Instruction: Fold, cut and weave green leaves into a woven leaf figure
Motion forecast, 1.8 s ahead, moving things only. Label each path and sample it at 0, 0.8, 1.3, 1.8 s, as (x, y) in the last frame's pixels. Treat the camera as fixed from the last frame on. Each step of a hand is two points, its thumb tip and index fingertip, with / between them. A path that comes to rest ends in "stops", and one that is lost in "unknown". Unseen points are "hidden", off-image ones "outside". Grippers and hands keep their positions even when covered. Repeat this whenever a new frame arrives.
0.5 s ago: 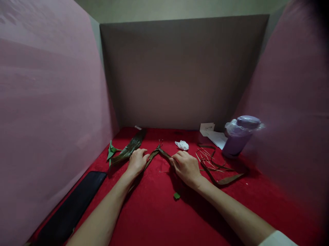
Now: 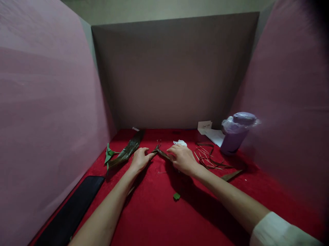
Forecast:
left hand: (152, 152)/(149, 151) (153, 155)/(153, 157) (148, 151)/(146, 152) (148, 170)/(149, 171)
right hand: (168, 154)/(167, 154) (158, 154)/(156, 151) (171, 142)/(169, 141) outside

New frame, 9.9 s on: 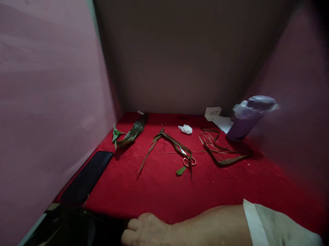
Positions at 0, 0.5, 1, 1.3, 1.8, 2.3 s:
broad green leaf with stem: hidden hidden (114, 198) (159, 165) (170, 156) (167, 158)
right hand: outside outside (142, 174)/(128, 188) (156, 167)/(157, 163) (171, 157)/(170, 161) (179, 153)/(173, 169)

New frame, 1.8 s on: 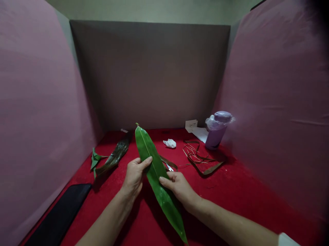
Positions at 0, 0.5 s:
left hand: (153, 157)/(152, 157) (153, 162)/(153, 165)
right hand: (158, 178)/(158, 183) (166, 173)/(162, 192)

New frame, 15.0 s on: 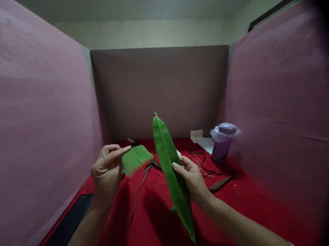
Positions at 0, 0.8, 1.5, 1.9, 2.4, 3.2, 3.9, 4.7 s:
broad green leaf with stem: (172, 172) (165, 174) (165, 184) (164, 185) (163, 185) (150, 192) (158, 189) (151, 194)
broad green leaf with cut end: (136, 159) (159, 179) (157, 186) (156, 185) (160, 186) (157, 190) (155, 192) (154, 190)
left hand: (132, 155)/(131, 150) (155, 166)/(149, 173) (153, 168)/(145, 166) (153, 169)/(151, 170) (154, 170)/(151, 170) (151, 167)/(149, 167) (153, 167)/(151, 167) (148, 164)/(146, 162)
right hand: (173, 164)/(174, 163) (161, 178)/(164, 178) (159, 183)/(161, 182) (158, 185)/(161, 184) (158, 186)/(162, 182) (156, 192)/(161, 191) (154, 196)/(156, 192) (155, 198)/(155, 193)

